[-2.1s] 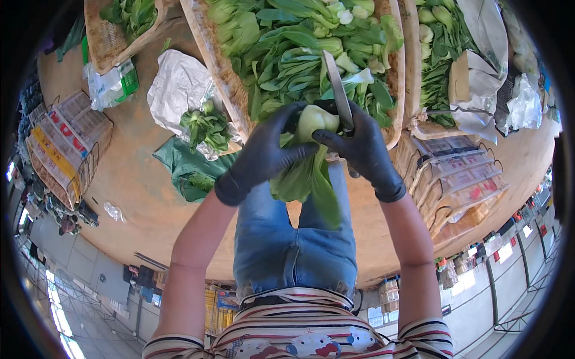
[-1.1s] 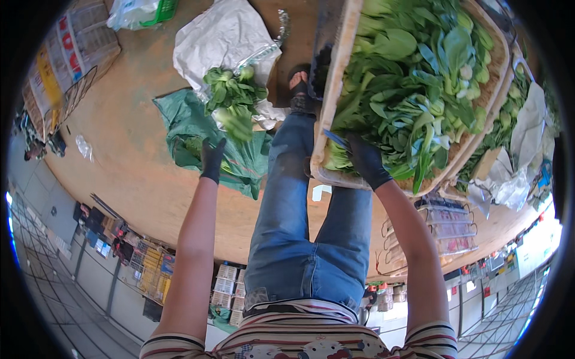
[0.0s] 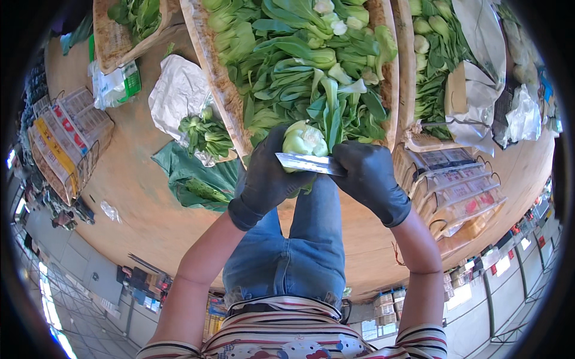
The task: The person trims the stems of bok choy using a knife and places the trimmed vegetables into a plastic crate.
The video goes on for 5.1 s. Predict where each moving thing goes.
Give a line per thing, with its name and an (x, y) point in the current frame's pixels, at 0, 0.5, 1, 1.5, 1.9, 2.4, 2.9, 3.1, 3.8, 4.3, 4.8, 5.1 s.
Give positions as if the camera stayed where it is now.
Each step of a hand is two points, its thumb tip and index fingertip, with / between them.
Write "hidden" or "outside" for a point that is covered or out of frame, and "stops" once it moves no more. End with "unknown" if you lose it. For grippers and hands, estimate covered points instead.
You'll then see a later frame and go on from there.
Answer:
knife: (314, 163) (349, 139) (336, 121) (311, 111) (267, 142) (295, 130) (342, 219) (349, 186) (312, 168) (312, 123) (316, 116) (325, 92)
bok choy: (304, 148) (309, 153) (315, 161) (289, 161) (192, 190) (187, 151) stops
bok choy: hidden hidden hidden hidden (258, 153) (258, 153) (281, 150) (278, 164) (275, 153) (256, 169) (286, 164) (296, 171)
left hand: (319, 175)/(298, 130) (318, 179)/(307, 127) (314, 156)/(304, 123) (281, 148)/(296, 126) (178, 179)/(180, 176) (265, 177)/(266, 166) (273, 153)/(277, 143) (267, 173)/(271, 157) (295, 177)/(272, 124) (275, 199)/(260, 145) (256, 151)/(264, 132) (277, 148)/(285, 121)
right hand: (336, 164)/(342, 164) (330, 167)/(337, 126) (313, 169)/(324, 121) (300, 149)/(298, 124) (271, 156)/(272, 143) (283, 152)/(289, 148) (330, 238)/(326, 239) (334, 205)/(331, 204) (327, 166)/(334, 161) (331, 137)/(335, 137) (296, 180)/(293, 124) (330, 147)/(301, 120)

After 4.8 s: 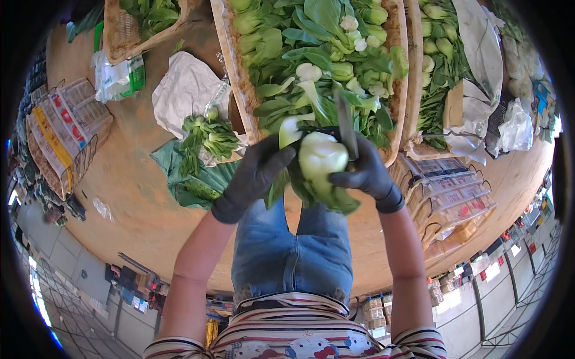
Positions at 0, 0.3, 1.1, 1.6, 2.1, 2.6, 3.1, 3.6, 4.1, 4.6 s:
knife: (346, 126) (354, 105) (330, 90) (390, 141) (337, 116) (342, 171) (351, 174) (337, 143) (374, 131) (361, 137)
bok choy: (323, 166) (328, 172) (188, 138) hidden hidden hidden hidden hidden hidden hidden
bok choy: hidden hidden (338, 69) (338, 69) (338, 69) (340, 70) (337, 88) (345, 118) (327, 140) (355, 181)
left hand: (292, 154)/(293, 136) (308, 152)/(310, 127) (206, 153)/(202, 143) (397, 274)/(439, 242) (292, 136)/(309, 117) (330, 87)/(332, 65) (322, 101)/(327, 70) (337, 144)/(333, 101) (326, 162)/(318, 119) (327, 174)/(342, 144)
right hand: (327, 180)/(324, 131) (359, 153)/(327, 127) (318, 94)/(324, 90) (379, 144)/(382, 140) (327, 130)/(341, 111) (331, 178)/(333, 166) (345, 180)/(354, 183) (364, 146)/(370, 145) (365, 135)/(368, 139) (354, 179)/(345, 147)

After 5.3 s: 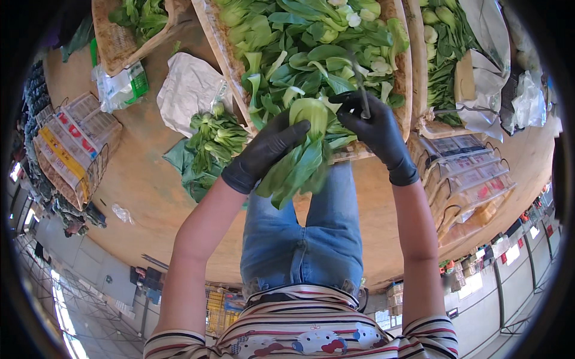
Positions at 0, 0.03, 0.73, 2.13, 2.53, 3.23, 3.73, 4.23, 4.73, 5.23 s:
knife: (361, 88) (359, 88) (300, 131) (357, 90) (376, 98) (429, 107) (365, 75) (341, 135) (360, 116) (358, 114)
bok choy: (303, 139) (300, 139) (261, 141) hidden hidden hidden hidden hidden hidden hidden
bok choy: hidden hidden hidden (347, 93) (365, 94) (418, 93) (358, 102) (359, 117) (361, 125) (371, 150)
left hand: (307, 123)/(317, 116) (307, 126)/(313, 115) (276, 158)/(275, 114) (300, 146)/(301, 122) (428, 249)/(460, 174) (382, 129)/(385, 68) (343, 127)/(343, 83) (344, 149)/(338, 101) (351, 146)/(340, 97) (346, 141)/(345, 101)
right hand: (339, 124)/(339, 101) (330, 127)/(333, 101) (323, 128)/(332, 129) (341, 99)/(355, 95) (357, 105)/(374, 91) (392, 122)/(417, 75) (384, 106)/(385, 81) (364, 131)/(371, 133) (343, 149)/(360, 104) (361, 158)/(365, 110)

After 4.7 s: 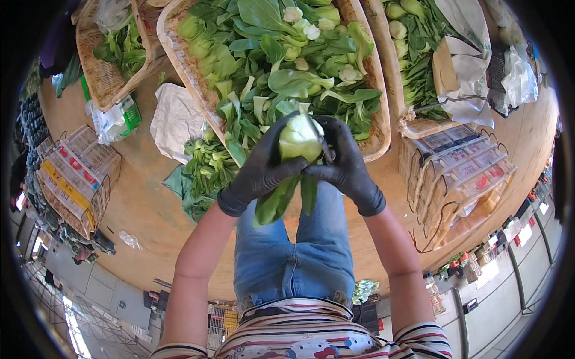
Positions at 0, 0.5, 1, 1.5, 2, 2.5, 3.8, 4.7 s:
knife: (317, 135) (317, 132) (374, 102) (343, 121) (334, 139) (373, 159) (311, 136) (338, 127)
bok choy: (296, 151) (318, 170) (326, 137) (196, 207) hidden hidden hidden hidden
bok choy: hidden hidden hidden hidden (331, 124) (333, 133) (284, 162) (313, 153)
left hand: (305, 168)/(295, 119) (302, 163)/(299, 123) (309, 159)/(296, 105) (196, 199)/(190, 192) (305, 132)/(308, 120) (328, 147)/(324, 121) (293, 185)/(278, 133) (303, 154)/(297, 117)
right hand: (304, 170)/(317, 122) (325, 175)/(324, 127) (333, 144)/(349, 100) (344, 133)/(347, 133) (338, 155)/(342, 150) (362, 163)/(363, 155) (302, 174)/(302, 123) (319, 167)/(330, 134)

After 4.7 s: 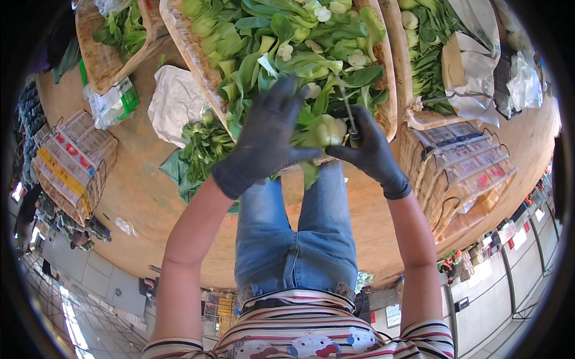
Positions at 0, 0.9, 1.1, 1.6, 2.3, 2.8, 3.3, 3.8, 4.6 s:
knife: (348, 109) (331, 116) (341, 111) (342, 91) (370, 139) (377, 146) (355, 167) (328, 174) (329, 124)
bok choy: (322, 135) (195, 190) (182, 174) hidden hidden hidden hidden hidden hidden
bok choy: hidden hidden hidden hidden (344, 141) (341, 133) (333, 146) (321, 161) (310, 171)
left hand: (311, 136)/(306, 95) (193, 178)/(184, 177) (191, 176)/(181, 175) (334, 167)/(338, 157) (337, 150)/(333, 132) (340, 152)/(342, 132) (341, 163)/(331, 130) (333, 186)/(318, 143) (324, 173)/(323, 127)
right hand: (326, 150)/(339, 116) (334, 129)/(338, 123) (346, 126)/(350, 124) (333, 105)/(334, 97) (357, 148)/(359, 136) (366, 148)/(365, 150) (361, 171)/(372, 171) (351, 170)/(357, 167) (344, 143)/(346, 130)

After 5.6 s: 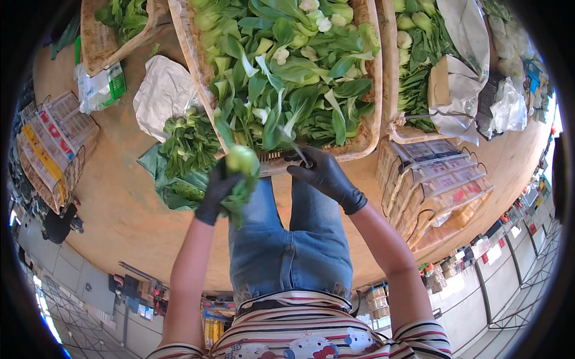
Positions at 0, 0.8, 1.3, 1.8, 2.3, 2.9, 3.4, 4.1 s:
knife: (297, 151) (351, 165) (359, 144) (345, 140) (357, 100) (364, 107) (356, 120) (370, 150)
bok choy: hidden (302, 67) (311, 104) (322, 125) (291, 144) (318, 172) (175, 200) hidden
left hand: (240, 174)/(235, 155) (310, 85)/(305, 67) (304, 116)/(307, 85) (333, 153)/(318, 97) (307, 165)/(291, 115) (298, 112)/(291, 76) (177, 192)/(167, 176) (300, 32)/(317, 18)
right hand: (291, 170)/(295, 153) (339, 168)/(336, 167) (343, 154)/(348, 144) (356, 147)/(369, 144) (354, 117)/(360, 116) (355, 155)/(330, 116) (340, 132)/(339, 138) (357, 160)/(349, 156)

